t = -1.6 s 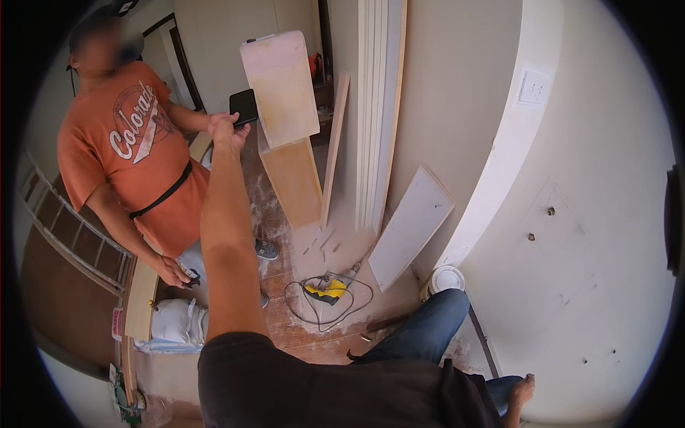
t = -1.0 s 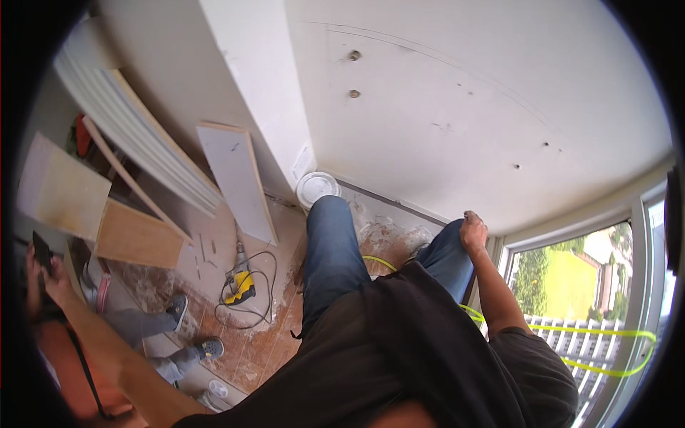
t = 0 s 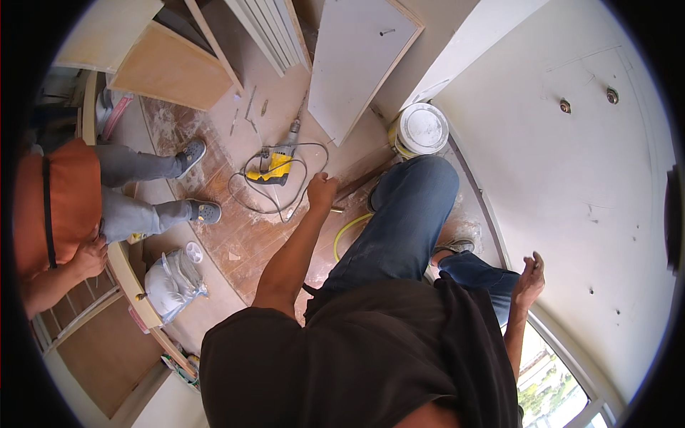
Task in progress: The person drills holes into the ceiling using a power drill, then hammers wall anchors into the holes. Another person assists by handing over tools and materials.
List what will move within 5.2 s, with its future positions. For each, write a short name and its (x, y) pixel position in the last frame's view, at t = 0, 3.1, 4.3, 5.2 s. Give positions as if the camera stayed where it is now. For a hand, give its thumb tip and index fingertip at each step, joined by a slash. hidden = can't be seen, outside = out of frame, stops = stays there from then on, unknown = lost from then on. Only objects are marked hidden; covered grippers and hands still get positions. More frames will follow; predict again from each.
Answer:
yellow and grey power drill: (278, 164) (532, 388) hidden (481, 354)
black power cord with plug: (280, 203) (280, 203) (353, 170) (403, 114)
left hand: (338, 185)/(332, 181) (590, 383)/(585, 372) (365, 185)/(363, 181) (387, 122)/(395, 132)
right hand: (528, 257)/(532, 252) (522, 411)/(539, 347) (509, 380)/(498, 370) (502, 358)/(493, 345)

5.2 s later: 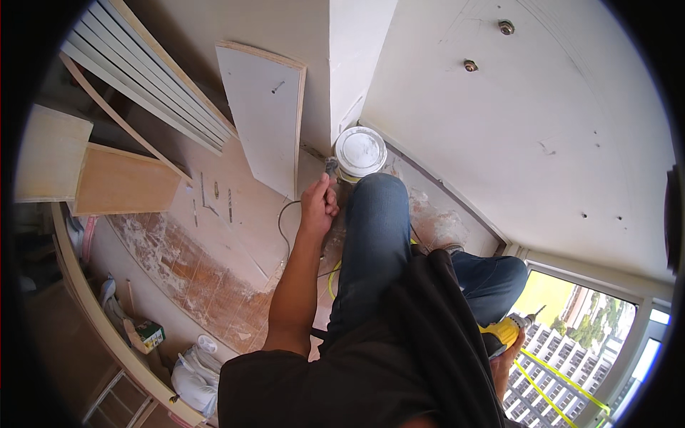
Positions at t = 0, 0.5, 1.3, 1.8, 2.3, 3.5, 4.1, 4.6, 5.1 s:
yellow and grey power drill: (503, 333) (505, 292) (511, 303) (512, 303) (514, 303) (515, 301) (514, 303) (513, 298) (513, 296)
black power cord with plug: (331, 168) (422, 133) (398, 117) (351, 135) (352, 128) (350, 128) (350, 132) (354, 132) (353, 127)
left hand: (324, 175)/(335, 180) (413, 125)/(408, 140) (393, 115)/(398, 121) (358, 138)/(364, 137) (361, 135)/(362, 133) (355, 134)/(356, 132) (355, 131)/(358, 132) (356, 131)/(359, 132) (355, 122)/(362, 131)
right hand: (525, 327)/(512, 319) (529, 289)/(516, 278) (532, 296)/(523, 288) (533, 292)/(523, 286) (533, 294)/(522, 288) (534, 294)/(522, 287) (533, 293)/(523, 287) (533, 287)/(521, 281) (533, 286)/(522, 280)

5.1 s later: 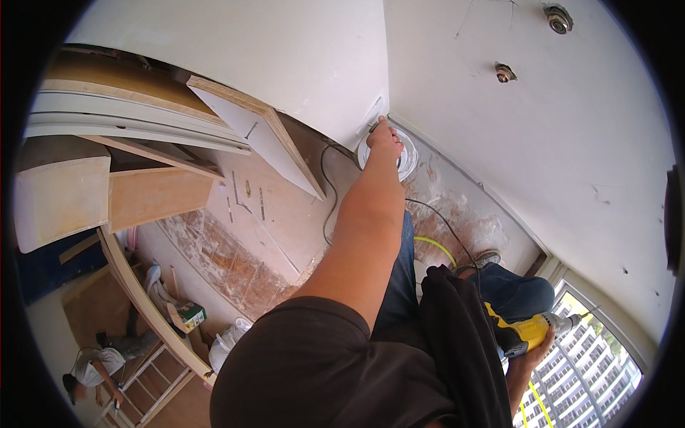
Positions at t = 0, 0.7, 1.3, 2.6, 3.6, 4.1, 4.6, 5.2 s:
yellow and grey power drill: (531, 332) (531, 335) (531, 343) (534, 348) (565, 394) (567, 383) (567, 380) (563, 373)
black power cord with plug: (375, 126) (368, 125) (375, 127) (387, 133) stops
left hand: (381, 117)/(389, 128) (384, 143)/(380, 144) (384, 125)/(386, 131) (562, 327)/(554, 317) (597, 382)/(592, 374) (598, 378)/(591, 370) (600, 380)/(593, 377) (597, 369)/(585, 376)
right hand: (553, 327)/(545, 314) (552, 331)/(544, 320) (549, 340)/(541, 329) (545, 363)/(535, 333) (519, 406)/(537, 391) (517, 392)/(530, 384) (514, 387)/(531, 378) (501, 383)/(530, 374)

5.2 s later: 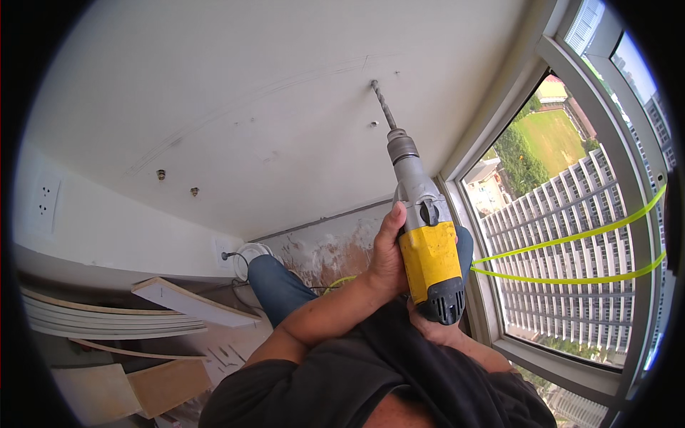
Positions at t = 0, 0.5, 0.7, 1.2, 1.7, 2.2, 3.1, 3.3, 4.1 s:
yellow and grey power drill: (427, 241) (433, 244) (434, 236) (433, 236) (435, 239) (435, 241) (436, 233) (438, 232) (427, 216)
left hand: (387, 201)/(443, 211) (399, 201)/(445, 212) (400, 198)/(445, 207) (395, 195)/(444, 207) (398, 198)/(446, 209) (393, 195)/(444, 208) (389, 179)/(447, 196) (388, 177)/(446, 194) (386, 166)/(433, 178)
right hand: (408, 313)/(428, 277) (412, 313)/(418, 292) (413, 306)/(421, 285) (414, 305)/(425, 282) (418, 307)/(424, 287) (416, 313)/(422, 291) (419, 315)/(426, 290) (420, 313)/(425, 290) (418, 291)/(424, 271)

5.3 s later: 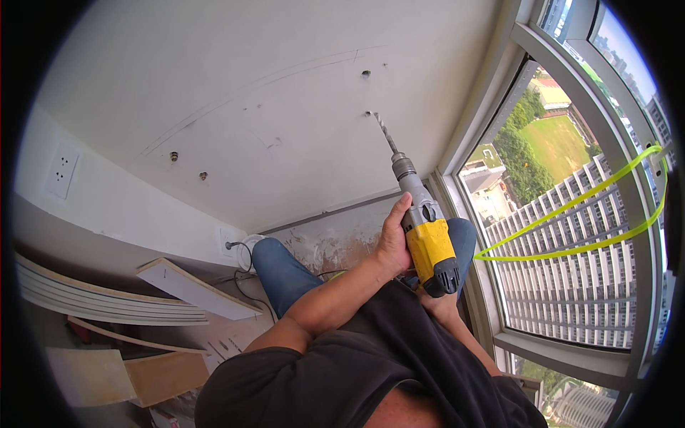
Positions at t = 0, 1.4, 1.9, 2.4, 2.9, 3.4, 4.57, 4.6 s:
yellow and grey power drill: (427, 233) (418, 228) (416, 227) (414, 226) (416, 225) (413, 225) (405, 227) (405, 226)
left hand: (405, 193)/(431, 203) (402, 190)/(422, 202) (400, 188)/(419, 200) (398, 188)/(416, 199) (398, 188)/(417, 199) (394, 188)/(415, 201) (379, 184)/(413, 199) (377, 184)/(413, 198)
right hand: (417, 287)/(417, 277) (407, 280)/(408, 269) stops

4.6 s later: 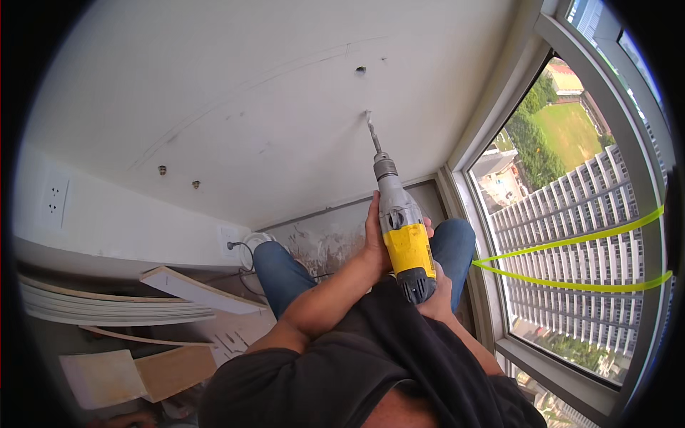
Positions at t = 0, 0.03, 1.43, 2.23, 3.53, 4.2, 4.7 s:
yellow and grey power drill: (406, 235) (405, 235) (407, 245) (406, 233) (405, 212) (403, 225) (421, 258)
right hand: (406, 284)/(417, 263) (405, 285)/(417, 262) (412, 272)/(419, 260) (410, 267)/(417, 257) (402, 266)/(412, 242) (407, 274)/(419, 244) (425, 299)/(440, 270)

